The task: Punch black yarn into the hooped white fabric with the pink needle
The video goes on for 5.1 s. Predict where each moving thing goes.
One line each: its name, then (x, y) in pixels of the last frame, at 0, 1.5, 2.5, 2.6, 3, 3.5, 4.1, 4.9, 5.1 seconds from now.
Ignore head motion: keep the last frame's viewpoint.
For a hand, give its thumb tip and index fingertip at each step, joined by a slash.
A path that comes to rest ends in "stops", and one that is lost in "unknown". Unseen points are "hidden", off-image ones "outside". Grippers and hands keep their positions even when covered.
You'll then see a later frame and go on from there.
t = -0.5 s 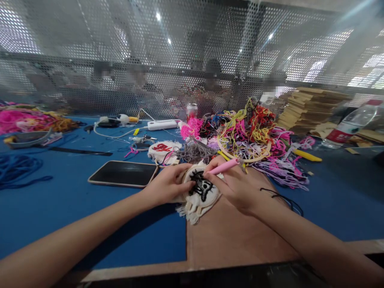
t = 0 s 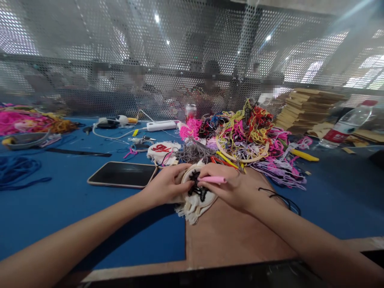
pink punch needle: (211, 179) (215, 176) (226, 162) (227, 161) (226, 161) (212, 176) (216, 170) (229, 159) (229, 159)
left hand: (193, 183)/(199, 173) (194, 183)/(201, 172) (195, 183)/(200, 171) (195, 183)/(200, 172) (196, 183)/(200, 171) (195, 183)/(200, 169) (200, 187)/(194, 172) stops
right hand: (203, 182)/(202, 183) (206, 180)/(205, 182) (210, 170)/(212, 174) (210, 170)/(212, 174) (211, 169)/(213, 173) (205, 181)/(205, 185) (206, 178)/(206, 179) (213, 167)/(212, 169) (213, 167)/(212, 169)

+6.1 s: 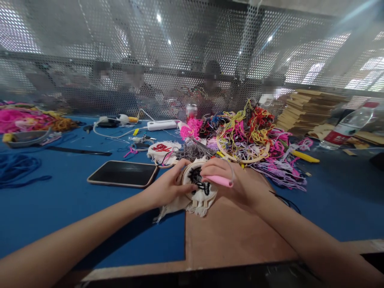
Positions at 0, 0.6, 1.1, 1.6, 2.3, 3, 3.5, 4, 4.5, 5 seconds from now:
pink punch needle: (218, 180) (223, 165) (224, 164) (220, 167) (216, 166) (228, 161) (229, 160) (211, 182) (225, 157) (224, 159)
right hand: (206, 180)/(200, 179) (208, 171)/(207, 173) (210, 172)/(210, 174) (209, 174)/(209, 177) (208, 179)/(207, 179) (215, 171)/(213, 173) (216, 169)/(214, 171) (208, 181)/(207, 185) (213, 167)/(212, 170) (213, 167)/(212, 171)

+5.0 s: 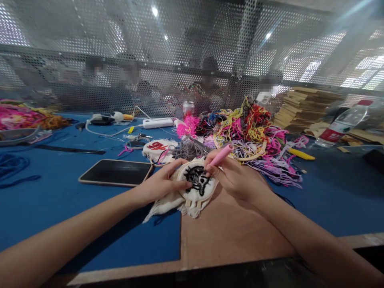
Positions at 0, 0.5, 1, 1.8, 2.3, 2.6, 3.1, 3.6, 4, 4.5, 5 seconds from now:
pink punch needle: (220, 157) (205, 170) (221, 151) (216, 156) (209, 165) (219, 151) (217, 155) (217, 159) (220, 152) (222, 155) (221, 158)
right hand: (209, 165)/(208, 169) (202, 174)/(205, 178) (209, 161)/(209, 167) (206, 167)/(208, 172) (202, 174)/(208, 175) (208, 163)/(209, 164) (204, 169)/(208, 167) (208, 169)/(209, 173) (207, 166)/(208, 163) (206, 168)/(209, 165) (205, 168)/(209, 168)

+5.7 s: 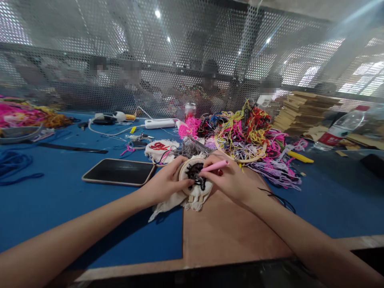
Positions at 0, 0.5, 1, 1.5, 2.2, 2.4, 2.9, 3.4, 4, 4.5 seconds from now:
pink punch needle: (214, 166) (224, 159) (229, 156) (232, 155) (230, 157) (227, 157) (214, 167) (221, 164) (218, 154) (221, 153)
right hand: (204, 174)/(206, 173) (209, 167)/(211, 170) (214, 163)/(212, 166) (216, 162)/(215, 166) (215, 163)/(213, 167) (212, 164)/(211, 166) (203, 173)/(204, 174) (204, 171)/(204, 173) (207, 166)/(207, 164) (209, 164)/(210, 164)

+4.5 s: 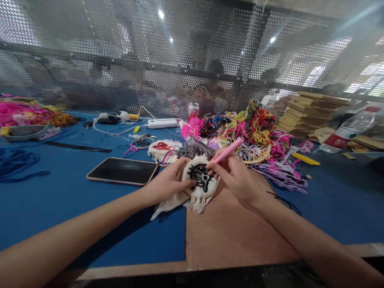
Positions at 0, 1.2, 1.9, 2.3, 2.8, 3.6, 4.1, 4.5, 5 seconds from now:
pink punch needle: (225, 154) (219, 163) (226, 156) (227, 155) (219, 162) (231, 155) (227, 156) (225, 156) (216, 173)
right hand: (213, 164)/(213, 164) (209, 171)/(211, 172) (212, 165)/(213, 166) (214, 164)/(215, 166) (210, 169)/(213, 172) (218, 163)/(215, 165) (214, 166)/(216, 166) (213, 166)/(215, 168) (208, 174)/(215, 177)

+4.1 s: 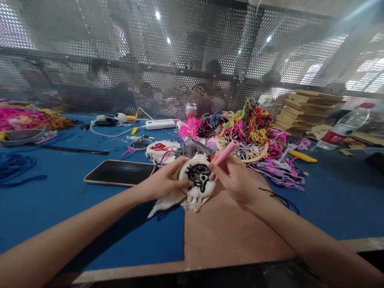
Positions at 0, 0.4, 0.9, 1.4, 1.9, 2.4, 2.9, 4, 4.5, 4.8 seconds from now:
pink punch needle: (224, 155) (222, 155) (214, 172) (225, 151) (230, 151) (231, 151) (234, 150) (210, 168) (224, 152) (204, 179)
right hand: (211, 166)/(213, 166) (210, 166)/(212, 168) (206, 174)/(213, 177) (212, 163)/(214, 165) (216, 161)/(215, 162) (216, 160)/(215, 162) (218, 160)/(217, 161) (206, 173)/(209, 176) (212, 164)/(212, 164) (206, 176)/(206, 178)

